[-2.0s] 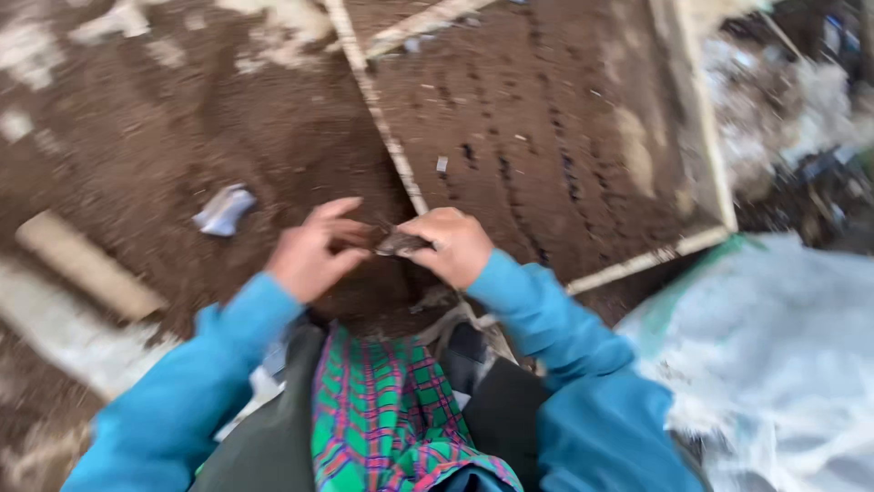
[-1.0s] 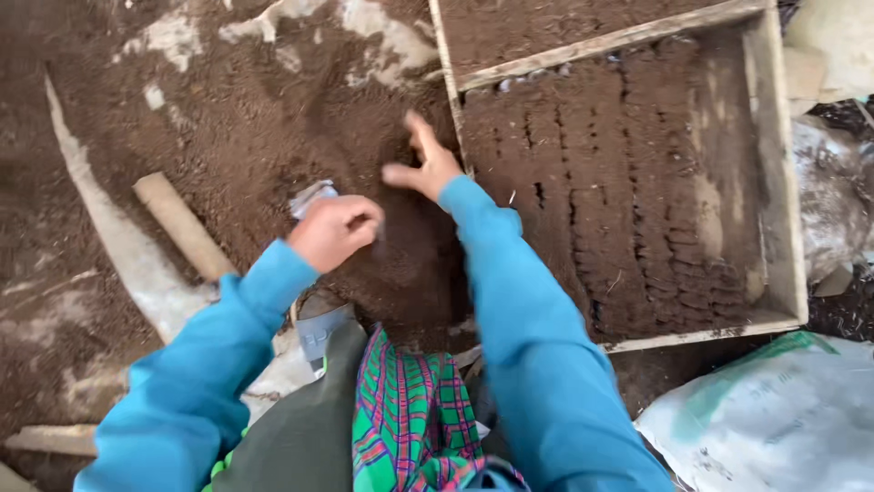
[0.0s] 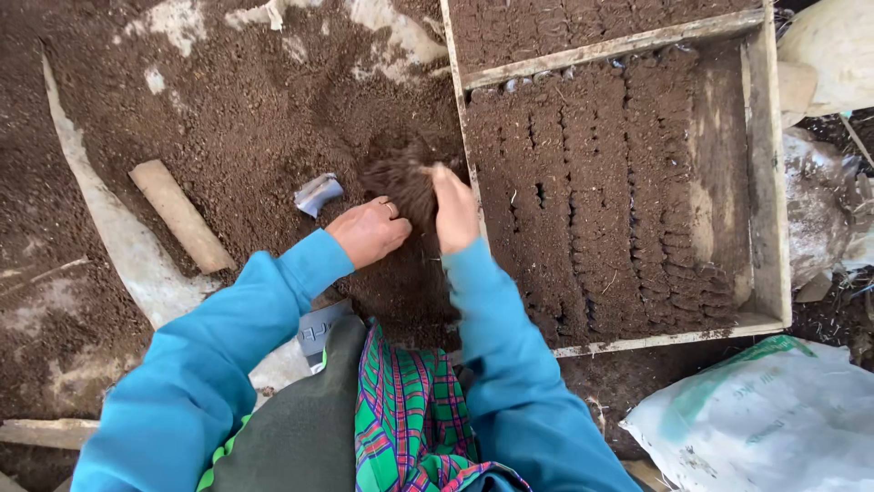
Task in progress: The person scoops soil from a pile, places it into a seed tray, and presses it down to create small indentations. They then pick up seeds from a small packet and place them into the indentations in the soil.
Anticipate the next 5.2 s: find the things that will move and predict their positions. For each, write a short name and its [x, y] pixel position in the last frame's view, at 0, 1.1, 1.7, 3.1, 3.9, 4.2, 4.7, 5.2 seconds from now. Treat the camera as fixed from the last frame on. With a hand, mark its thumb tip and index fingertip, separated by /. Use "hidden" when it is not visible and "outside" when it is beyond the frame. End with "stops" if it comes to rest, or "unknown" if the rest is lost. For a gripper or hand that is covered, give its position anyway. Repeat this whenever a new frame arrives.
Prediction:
bundle of small bluish plastic bags: [317, 194] [343, 193] [334, 171] [314, 189] stops
small clear seedling bag: hidden hidden hidden [408, 215] [387, 255] [388, 248] [391, 241] [721, 222]
left hand: [403, 236]/[403, 230] [345, 205]/[341, 186] [311, 172]/[307, 183] [409, 231]/[406, 226] [421, 286]/[406, 234] [394, 269]/[388, 226] [408, 254]/[394, 226] [322, 190]/[314, 179]
right hand: [435, 166]/[422, 164] [592, 260]/[591, 234] [679, 214]/[681, 183] [407, 136]/[415, 149] [383, 269]/[412, 199] [382, 254]/[392, 256] [391, 248]/[392, 215] [727, 224]/[714, 217]

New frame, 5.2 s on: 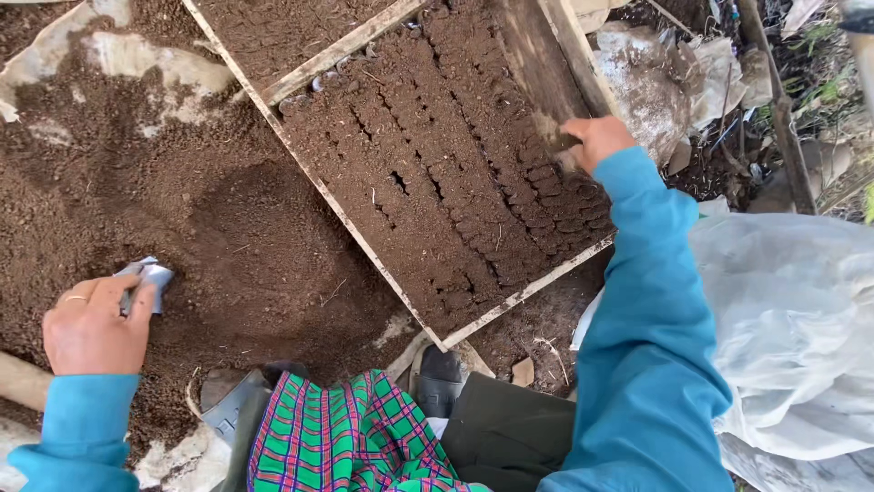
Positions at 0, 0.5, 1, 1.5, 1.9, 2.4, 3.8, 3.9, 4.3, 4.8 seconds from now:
bundle of small bluish plastic bags: [148, 283] [157, 278] [157, 278] [157, 278] [157, 278] [157, 278] [150, 284] [144, 280] [129, 292] [129, 292]
small clear seedling bag: hidden hidden hidden hidden hidden hidden hidden hidden [233, 297] [230, 258]
left hand: [148, 284]/[133, 277] [116, 296]/[113, 296] [258, 278]/[252, 284] [252, 288]/[259, 285] [259, 285]/[254, 284] [256, 288]/[255, 283] [137, 284]/[130, 285] [124, 286]/[107, 283] [214, 296]/[216, 282] [256, 281]/[249, 280]
right hand: [569, 148]/[557, 145] [389, 169]/[363, 109] [213, 194]/[206, 207] [208, 196]/[243, 194] [208, 223]/[191, 250] [237, 234]/[232, 219] [573, 172]/[551, 159] [566, 172]/[553, 154] [238, 236]/[215, 146] [204, 218]/[187, 234]

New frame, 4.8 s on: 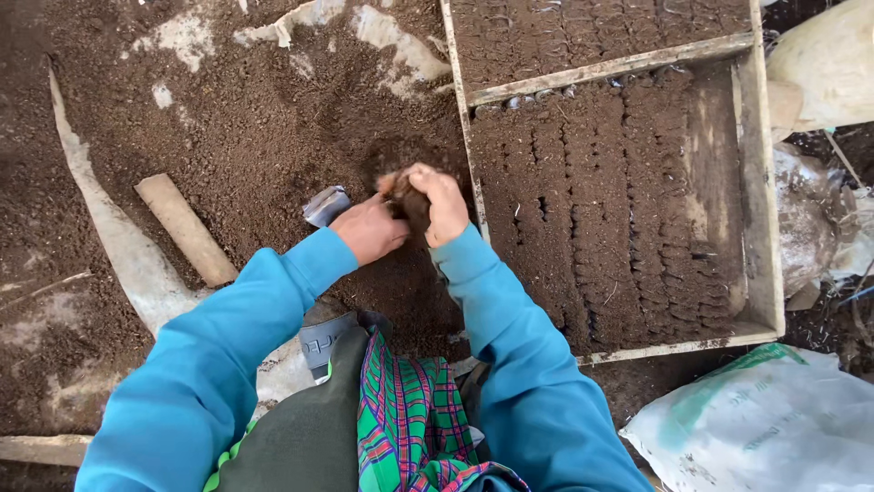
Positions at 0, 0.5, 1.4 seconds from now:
small clear seedling bag: [397, 209] [402, 224] [412, 252]
left hand: [407, 236]/[402, 233] [398, 240]/[393, 238] [409, 266]/[407, 211]
right hand: [410, 169]/[388, 176] [421, 162]/[389, 175] [410, 265]/[414, 218]

